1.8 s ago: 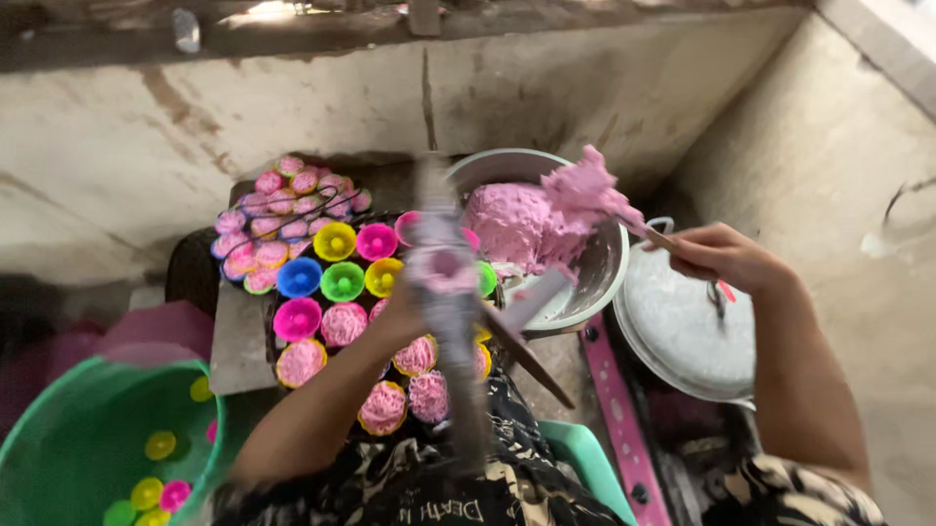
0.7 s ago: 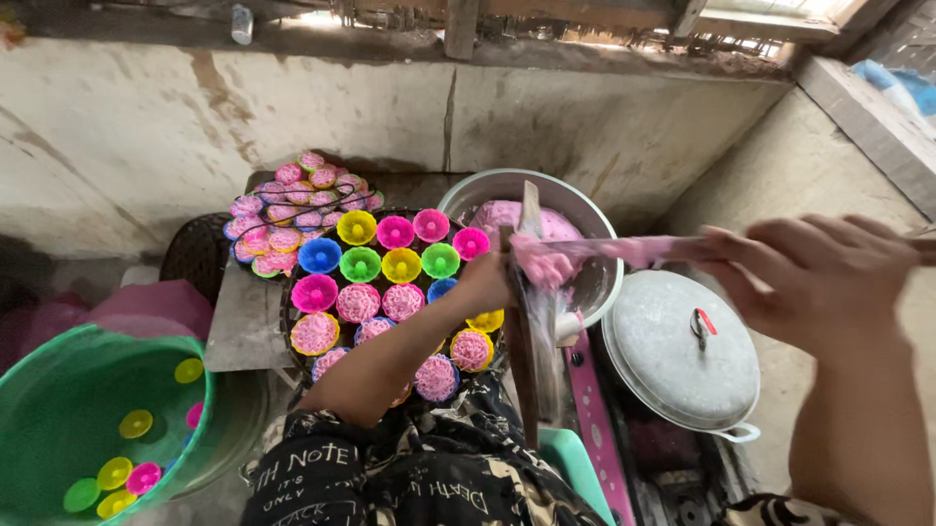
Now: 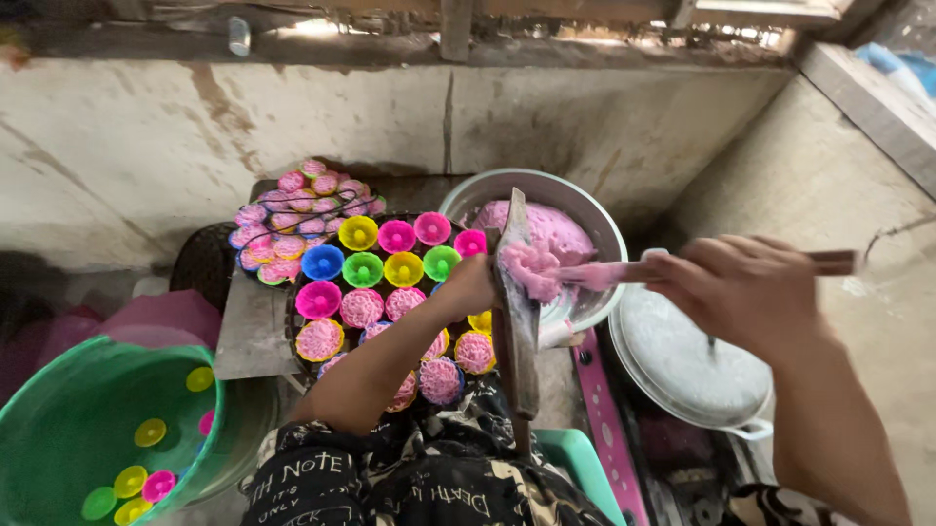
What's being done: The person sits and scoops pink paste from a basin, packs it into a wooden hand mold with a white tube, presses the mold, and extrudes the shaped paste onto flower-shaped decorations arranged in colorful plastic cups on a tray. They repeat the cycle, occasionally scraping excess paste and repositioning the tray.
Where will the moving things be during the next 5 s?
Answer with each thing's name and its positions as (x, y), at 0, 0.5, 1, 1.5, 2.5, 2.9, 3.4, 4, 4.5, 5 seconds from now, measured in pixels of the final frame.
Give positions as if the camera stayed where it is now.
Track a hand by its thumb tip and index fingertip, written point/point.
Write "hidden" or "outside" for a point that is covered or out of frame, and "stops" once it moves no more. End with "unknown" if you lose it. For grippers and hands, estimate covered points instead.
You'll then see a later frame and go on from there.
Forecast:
wooden press mold with metal cylinder: (518, 273) (495, 264) (530, 296) (519, 269) (496, 251) (502, 246) (457, 242) (381, 209) (400, 303) (411, 291)
wooden plunger with white tube: (535, 339) (522, 339) (558, 348) (533, 341) (530, 318) (532, 312) (483, 320) (484, 299) (505, 253) (498, 258)
wooden-handled spatula: (643, 272) (641, 268) (621, 281) (616, 275) (581, 295) (569, 272) (557, 264) hidden hidden hidden
left hand: (506, 299)/(505, 280) (498, 284)/(498, 266) (521, 313)/(516, 304) (508, 290)/(506, 283) (488, 263)/(483, 254) (491, 269)/(493, 261) (466, 266)/(470, 247) (413, 219)/(434, 196) (414, 314)/(423, 285) (416, 305)/(416, 279)
right hand: (662, 277)/(662, 261) (655, 281)/(662, 258) (618, 291)/(627, 271) (632, 279)/(629, 265) (581, 308)/(593, 295) (572, 282)/(583, 270) (571, 281)/(578, 268) (523, 321)/(512, 297) (530, 269)/(492, 271) (487, 289)/(498, 229)

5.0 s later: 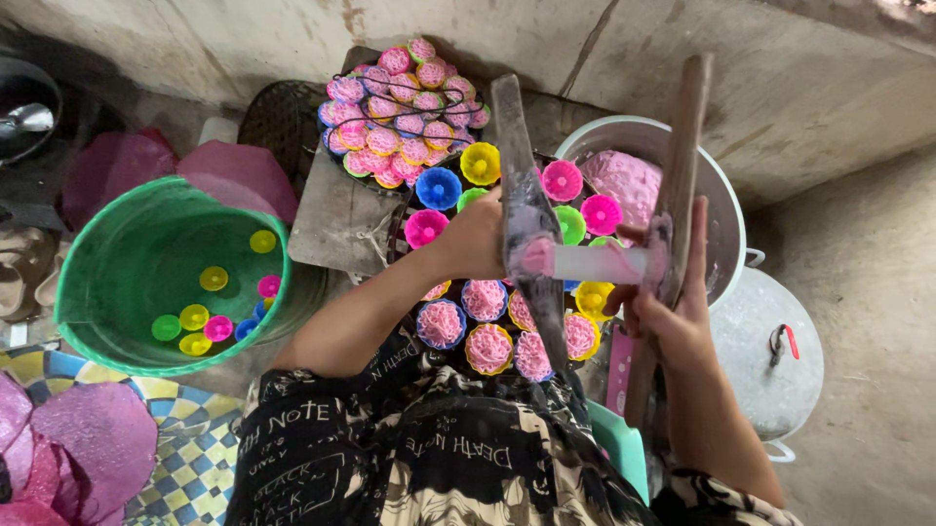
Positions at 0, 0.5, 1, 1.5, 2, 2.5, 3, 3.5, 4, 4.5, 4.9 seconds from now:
wooden press mold with metal cylinder: (532, 251) (575, 270) (611, 269) (624, 264) (598, 264) (608, 270) (602, 265) (580, 252) (666, 279) (697, 310) (715, 313)
wooden plunger with white tube: (664, 263) (644, 282) (717, 265) (692, 252) (648, 254) (648, 259) (643, 256) (621, 253) (718, 278) (741, 309) (762, 315)
left hand: (533, 268)/(542, 239) (570, 280)/(572, 251) (608, 191)/(664, 110) (556, 67)/(636, 59) (522, 86)/(582, 90) (531, 96)/(581, 112) (531, 92)/(578, 114) (518, 83)/(563, 105) (641, 70)/(675, 96) (613, 253)/(629, 213) (553, 308)/(617, 255)
right hand: (648, 299)/(669, 224) (597, 327)/(684, 256) (767, 371)/(628, 337) (759, 318)/(667, 333) (704, 319)/(661, 332) (700, 331)/(679, 343) (690, 333)/(673, 324) (661, 333)/(652, 327) (754, 364)/(698, 374) (778, 407)/(710, 400) (789, 415)/(714, 400)

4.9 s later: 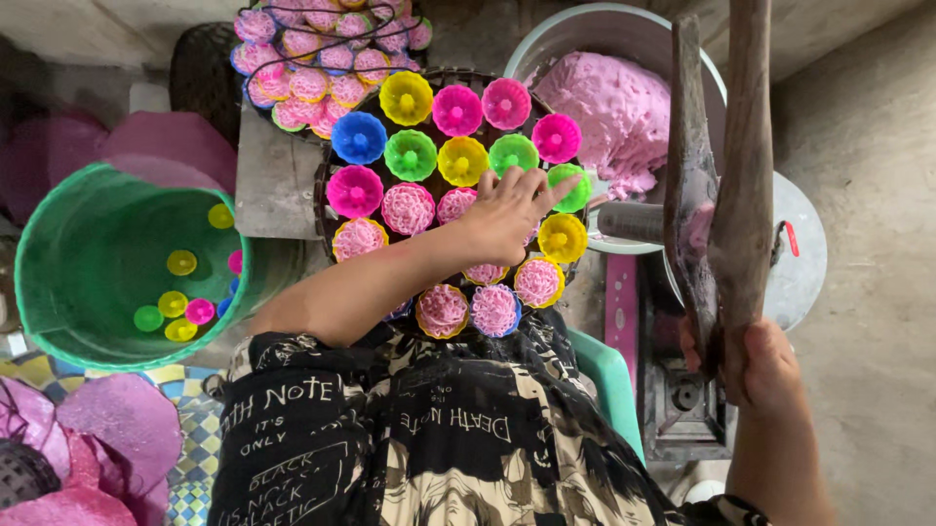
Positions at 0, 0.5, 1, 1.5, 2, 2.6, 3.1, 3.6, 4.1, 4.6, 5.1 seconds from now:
wooden press mold with metal cylinder: (690, 226) (689, 229) (677, 232) (682, 236) (670, 243) (593, 222) (569, 204) (611, 216) (599, 205) (628, 197) (605, 166)
wooden plunger with white tube: (743, 222) (739, 228) (726, 228) (733, 232) (718, 238) (632, 211) (605, 199) (644, 208) (638, 204) (664, 200) (642, 147)
left hand: (519, 243)/(579, 175) (514, 228)/(577, 156) (514, 234)/(575, 164) (547, 230)/(546, 233) (555, 202)/(564, 200) (498, 23)/(574, 5) (479, 12)/(542, 13) (526, 31)/(612, 42) (577, 169)/(554, 185) (562, 244)/(555, 209) (625, 161)/(618, 127)
right hand: (770, 329)/(694, 319) (765, 327)/(693, 314) (756, 326)/(681, 320) (759, 335)/(690, 320) (750, 337)/(676, 328) (697, 272)/(673, 300) (662, 261)/(648, 269) (696, 285)/(671, 289) (678, 283)/(651, 286) (689, 276)/(651, 277) (667, 230)/(649, 222)

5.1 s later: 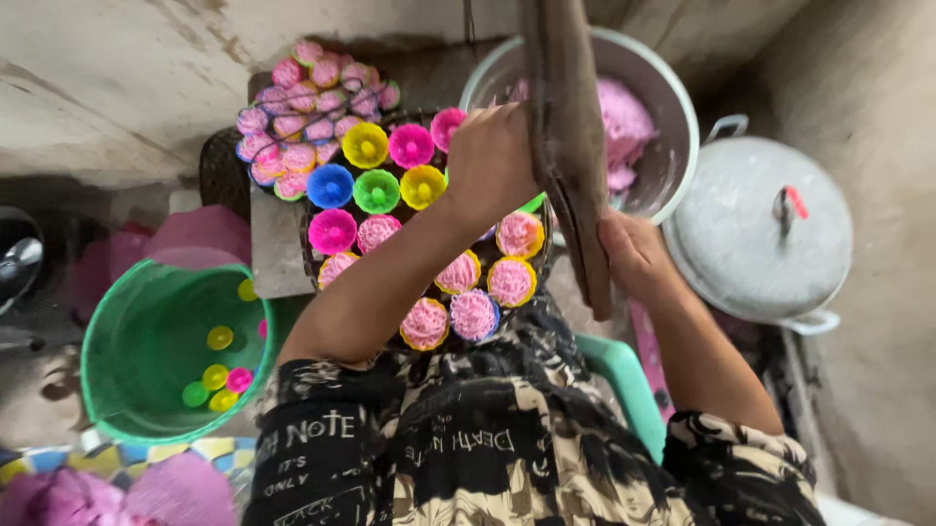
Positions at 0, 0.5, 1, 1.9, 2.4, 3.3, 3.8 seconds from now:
wooden press mold with metal cylinder: (544, 164) (594, 280) (315, 240) (10, 441) (14, 428) outside outside
wooden plunger with white tube: (575, 139) (652, 254) (722, 163) (208, 291) (231, 294) (179, 311) (204, 324)
round woven tray of colorful cups: (427, 228) (427, 228) (427, 228) (465, 221) (435, 213) (390, 249) (393, 230)
left hand: (559, 155)/(544, 125) (540, 280)/(555, 271) (380, 243)/(371, 207) (61, 420)/(21, 401) (80, 409)/(38, 389) (13, 423)/outside (26, 437)/outside
right hand: (618, 209)/(604, 207) (614, 270)/(629, 247) (832, 146)/(811, 148) (572, 183)/(554, 181) (552, 232)/(531, 222) (556, 255)/(553, 243) (518, 256)/(501, 252)

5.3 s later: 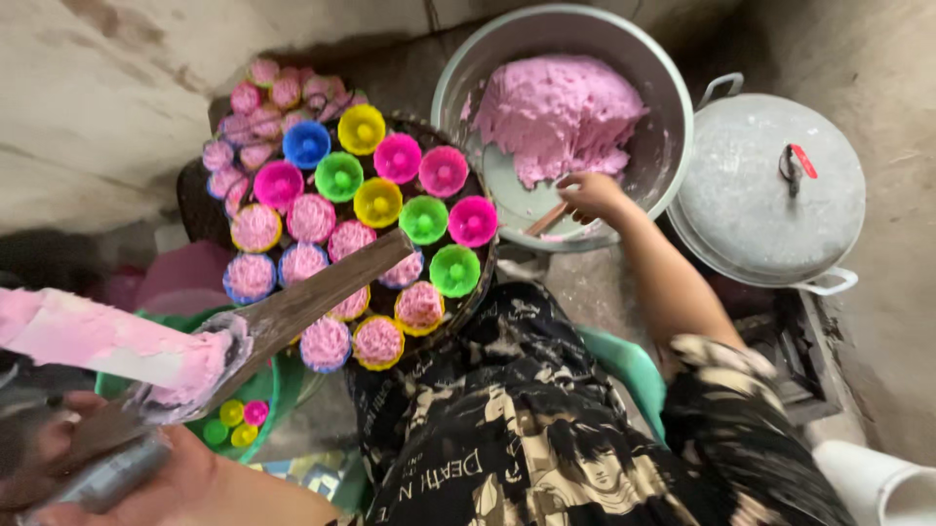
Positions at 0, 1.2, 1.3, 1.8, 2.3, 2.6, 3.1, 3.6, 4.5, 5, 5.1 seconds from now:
wooden press mold with metal cylinder: (29, 489) (239, 206) (236, 214) (195, 274) (429, 164) (570, 150) (536, 119) (541, 110) (535, 88) (525, 89) (547, 96)
wooden plunger with white tube: (205, 368) (436, 193) (435, 198) (422, 233) (511, 234) (589, 200) (528, 210) (539, 199) (587, 193) (568, 185) (580, 194)
wooden-handled spatula: (559, 210) (600, 129) (598, 138) (567, 184) (691, 122) (743, 118) (638, 120) (717, 72) (644, 119) (677, 112) (653, 112)
left hand: (75, 486)/outside (328, 207)/(296, 160) (325, 215)/(290, 167) (301, 262)/(264, 219) (472, 193)/(468, 156) (560, 166)/(564, 131) (525, 126)/(520, 111) (537, 131)/(529, 105) (545, 108)/(529, 88) (526, 102)/(513, 94) (536, 106)/(528, 90)
right hand: (562, 197)/(562, 196) (581, 129)/(576, 124) (576, 136)/(570, 129) (581, 188)/(561, 189) (727, 150)/(710, 140) (793, 130)/(756, 105) (667, 127)/(632, 96) (738, 90)/(748, 51) (658, 141)/(658, 118) (681, 140)/(701, 115) (656, 135)/(677, 115)

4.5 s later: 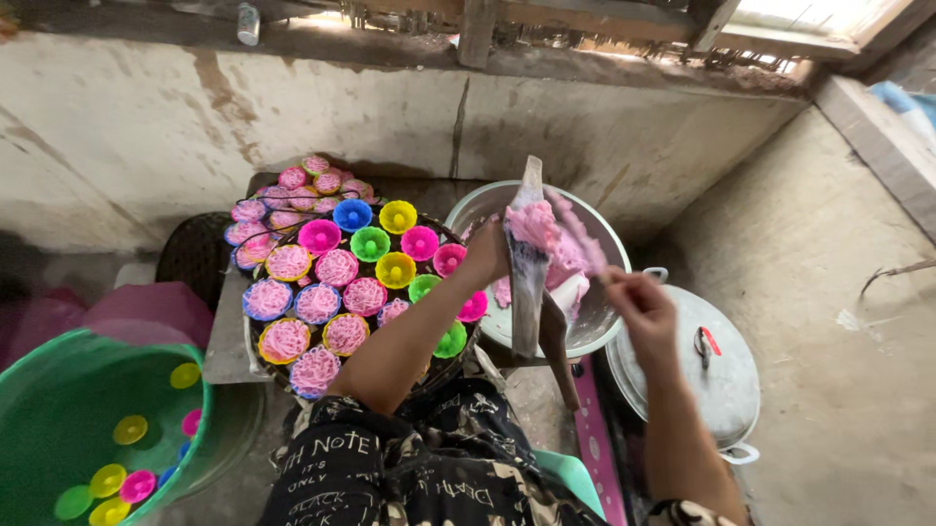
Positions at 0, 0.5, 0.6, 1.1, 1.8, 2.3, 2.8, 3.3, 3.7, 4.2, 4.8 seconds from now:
wooden press mold with metal cylinder: (526, 237) (518, 236) (534, 244) (535, 231) (478, 204) (382, 218) (384, 337) (380, 348) (385, 311) (430, 343) (432, 361)
wooden plunger with white tube: (551, 321) (537, 313) (546, 322) (538, 318) (505, 297) (496, 351) (504, 313) (420, 345) (433, 301) (479, 314) (476, 341)
wooden-handled spatula: (603, 267) (624, 265) (609, 261) (601, 247) (595, 280) hidden hidden hidden hidden hidden hidden
left hand: (531, 251)/(522, 236) (517, 245)/(508, 237) (525, 249)/(521, 237) (528, 241)/(526, 228) (493, 219)/(495, 197) (438, 277)/(445, 236) (396, 342)/(398, 295) (391, 350)/(387, 322) (392, 328)/(384, 283) (309, 196)/(366, 188) (296, 238)/(332, 252)
right hand: (610, 285)/(611, 271) (626, 285)/(639, 272) (609, 278)/(624, 268) (601, 266)/(610, 257) (606, 289)/(612, 280) (567, 332)/(477, 314) (485, 358)/(531, 254) (404, 410)/(410, 328) (472, 384)/(460, 314) (558, 376)/(513, 387) (555, 390)/(549, 392)

